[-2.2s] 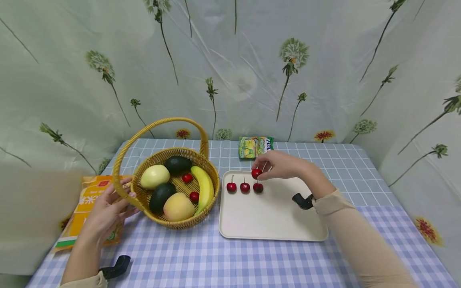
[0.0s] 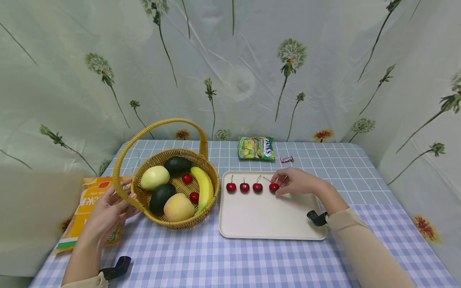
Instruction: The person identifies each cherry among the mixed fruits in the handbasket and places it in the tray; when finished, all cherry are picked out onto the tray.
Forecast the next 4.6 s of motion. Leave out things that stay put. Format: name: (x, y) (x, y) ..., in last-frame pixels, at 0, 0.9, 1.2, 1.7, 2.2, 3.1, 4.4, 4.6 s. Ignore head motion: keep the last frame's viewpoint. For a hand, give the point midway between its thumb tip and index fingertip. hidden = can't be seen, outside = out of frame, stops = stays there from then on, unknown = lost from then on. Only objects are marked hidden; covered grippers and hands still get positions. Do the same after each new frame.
right hand: (273, 191) (272, 190) (272, 191) (272, 190) (258, 173) (186, 186) (189, 197) (193, 197)

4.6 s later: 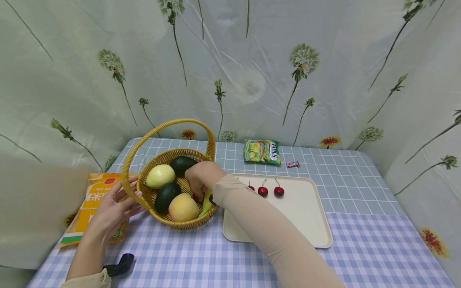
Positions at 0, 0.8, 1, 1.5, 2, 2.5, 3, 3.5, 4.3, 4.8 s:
red cherry with stem: (197, 197) (189, 188) (193, 182) (225, 175) (263, 173) (289, 183) (292, 190) stops
right hand: (198, 198) (190, 191) (192, 186) (223, 179) (260, 178) (288, 187) (290, 193) (289, 194) (289, 192) (288, 190)

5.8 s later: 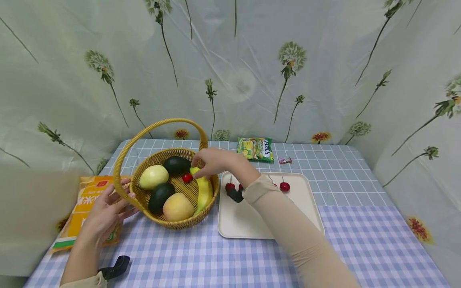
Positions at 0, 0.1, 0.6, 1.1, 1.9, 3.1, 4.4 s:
red cherry with stem: (187, 178) (187, 178) (187, 178) (187, 180) hidden hidden (270, 181)
right hand: (190, 173) (185, 174) (179, 179) (177, 183) (181, 193) (183, 192) (268, 184)

